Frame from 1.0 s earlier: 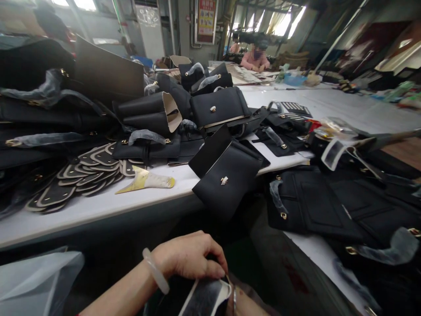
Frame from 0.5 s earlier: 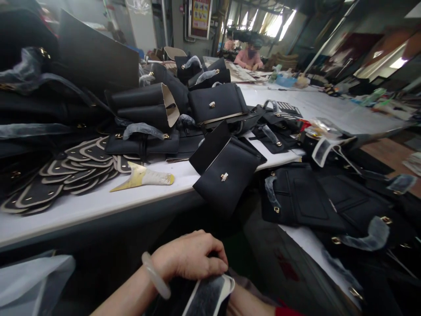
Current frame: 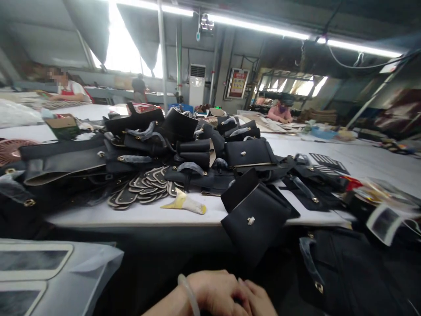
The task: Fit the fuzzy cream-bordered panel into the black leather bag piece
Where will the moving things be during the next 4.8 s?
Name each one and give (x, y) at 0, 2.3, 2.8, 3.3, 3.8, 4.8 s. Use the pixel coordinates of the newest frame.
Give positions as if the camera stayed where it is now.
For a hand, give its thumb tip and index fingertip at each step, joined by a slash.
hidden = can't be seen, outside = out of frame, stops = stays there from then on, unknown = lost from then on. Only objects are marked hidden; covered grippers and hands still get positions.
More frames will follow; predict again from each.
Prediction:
yellow notched scraper tool: (185, 204) (245, 289) outside outside outside outside
black leather bag with handle: hidden outside (207, 315) (208, 312) (209, 309) (205, 307)
left hand: outside outside outside outside/(257, 315) outside/(256, 311) outside/(253, 312)

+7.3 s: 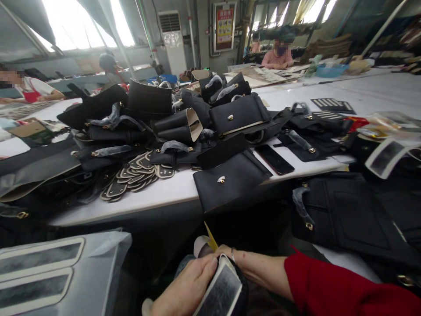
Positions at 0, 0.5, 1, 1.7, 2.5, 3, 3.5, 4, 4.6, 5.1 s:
yellow notched scraper tool: hidden (223, 237) (234, 250) (231, 245) (233, 258) (232, 268) (230, 278) (241, 252) (228, 235) (228, 243)
black leather bag with handle: (232, 294) (234, 296) (207, 285) (204, 296) outside outside outside outside outside outside
fuzzy cream-bordered panel: (220, 290) (220, 295) (217, 290) (216, 290) (208, 315) outside outside outside outside outside
left hand: (218, 259)/(230, 260) (221, 260)/(231, 276) (215, 259)/(207, 233) (215, 259)/(220, 251) (216, 262)/(221, 255) unknown

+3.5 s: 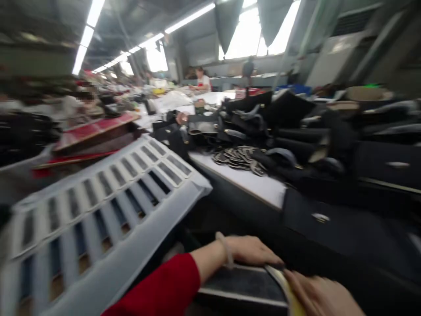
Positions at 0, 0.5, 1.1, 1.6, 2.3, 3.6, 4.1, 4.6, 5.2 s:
yellow notched scraper tool: (289, 294) (322, 293) (309, 266) (306, 271) (314, 286) (214, 252) (211, 252) (204, 246) (199, 243)
black leather bag with handle: (234, 294) (246, 291) (249, 285) (249, 287) (252, 292) hidden hidden (206, 266) (206, 258)
fuzzy cream-bordered panel: (240, 286) (246, 282) (247, 280) (248, 281) (250, 285) hidden hidden (201, 269) (197, 267)
left hand: (269, 265)/(267, 264) (286, 271)/(291, 274) (285, 268)/(288, 273) (284, 267)/(286, 278) (287, 269)/(289, 274) unknown
right hand: (290, 282)/(296, 300) (335, 276)/(300, 281) (293, 263)/(290, 272) (292, 263)/(287, 275) (297, 274)/(287, 274) (208, 271)/(215, 246) (201, 238)/(211, 243) (192, 236)/(202, 238) (185, 235)/(196, 236)

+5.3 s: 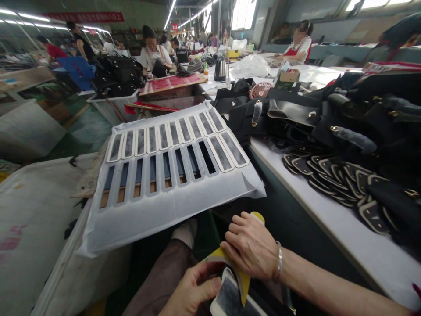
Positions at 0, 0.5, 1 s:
left hand: (223, 281)/(228, 265) (222, 279)/(218, 248) (219, 281)/(219, 254)

